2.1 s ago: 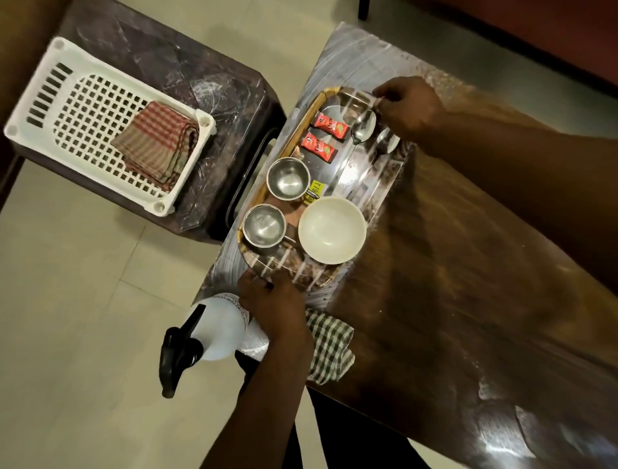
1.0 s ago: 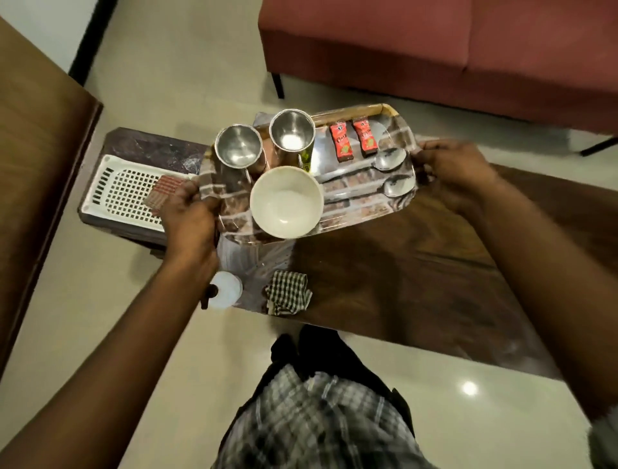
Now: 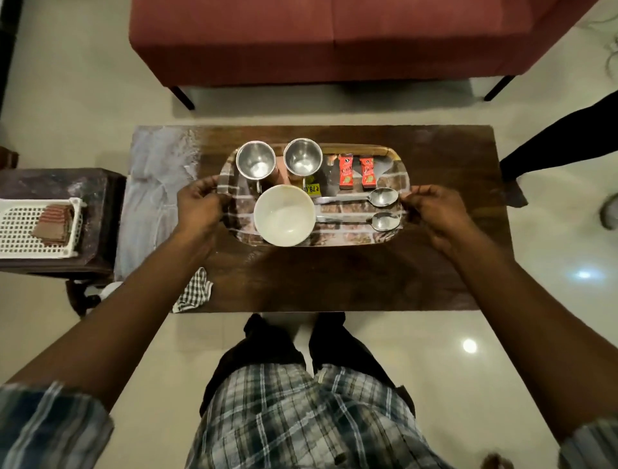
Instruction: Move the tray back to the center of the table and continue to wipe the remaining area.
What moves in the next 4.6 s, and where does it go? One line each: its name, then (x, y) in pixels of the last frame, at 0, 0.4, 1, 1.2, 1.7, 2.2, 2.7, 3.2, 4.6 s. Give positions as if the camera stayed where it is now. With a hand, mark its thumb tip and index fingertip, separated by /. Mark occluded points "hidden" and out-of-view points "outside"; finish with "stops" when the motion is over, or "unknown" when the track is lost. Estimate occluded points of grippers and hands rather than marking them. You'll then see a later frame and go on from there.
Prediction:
white spray bottle with black trigger: (99, 296) (99, 296) (99, 296) (99, 296) (99, 296) (99, 296) (99, 296) (99, 296) (98, 271)
green and white checkered cloth: (195, 291) (195, 291) (195, 291) (195, 291) (195, 291) (195, 291) (195, 291) (195, 291) (206, 231)
left hand: (227, 205)/(233, 188) (251, 203)/(253, 189) (258, 206)/(260, 194) (261, 208)/(264, 196) (264, 205)/(264, 196) (241, 198)/(243, 192) (123, 230)/(120, 219) outside (102, 236)/(102, 237)
right hand: (399, 199)/(402, 194) (386, 201)/(388, 198) (370, 203)/(372, 200) (369, 205)/(372, 203) (370, 205)/(372, 202) (333, 192)/(333, 186) (231, 220)/(225, 212) (117, 283)/(116, 273) (199, 215)/(199, 209)

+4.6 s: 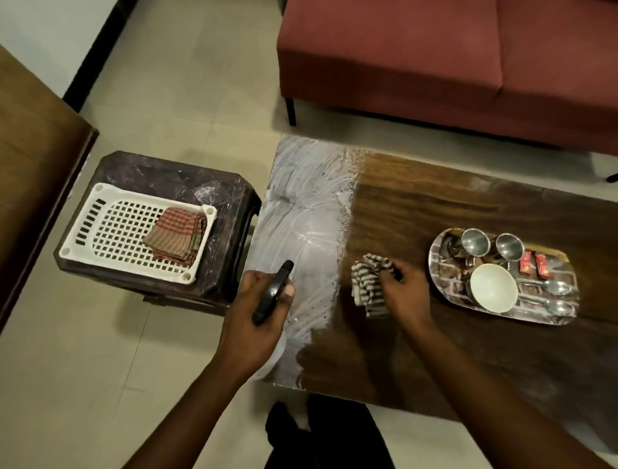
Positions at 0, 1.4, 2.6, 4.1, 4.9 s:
white spray bottle with black trigger: (267, 329) (289, 236) (263, 257) (241, 312) (234, 327)
green and white checkered cloth: (372, 284) (339, 164) (303, 197) (282, 213) (296, 292)
left hand: (293, 282)/(292, 282) (312, 179)/(307, 196) (287, 200)/(283, 215) (265, 256)/(264, 265) (266, 272)/(267, 271)
right hand: (386, 267)/(380, 257) (341, 166)/(338, 149) (318, 197)/(305, 184) (278, 228)/(269, 207) (302, 302)/(279, 288)

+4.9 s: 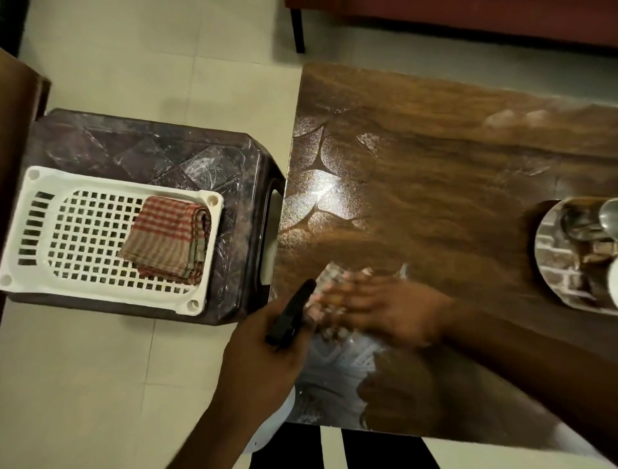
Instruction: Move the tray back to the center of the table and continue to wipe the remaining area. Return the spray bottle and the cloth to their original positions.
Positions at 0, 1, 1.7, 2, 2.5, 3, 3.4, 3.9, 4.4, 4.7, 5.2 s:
white spray bottle with black trigger: (272, 379) outside outside outside outside outside hidden hidden outside outside outside
green and white checkered cloth: (343, 300) (351, 393) (288, 359) (287, 317) (304, 292) outside outside outside (48, 259) (88, 235) (154, 236)
left hand: (317, 307)/(317, 301) (325, 463)/(320, 454) (276, 460)/(277, 445) (264, 453)/(266, 448) outside/(263, 466) outside unknown
right hand: (359, 321)/(324, 303) (355, 430)/(331, 390) (298, 375)/(279, 337) (284, 348)/(268, 308) (302, 324)/(289, 285) outside/(348, 444) outside outside (26, 246)/(57, 246) (76, 226)/(87, 229) (146, 250)/(197, 222)

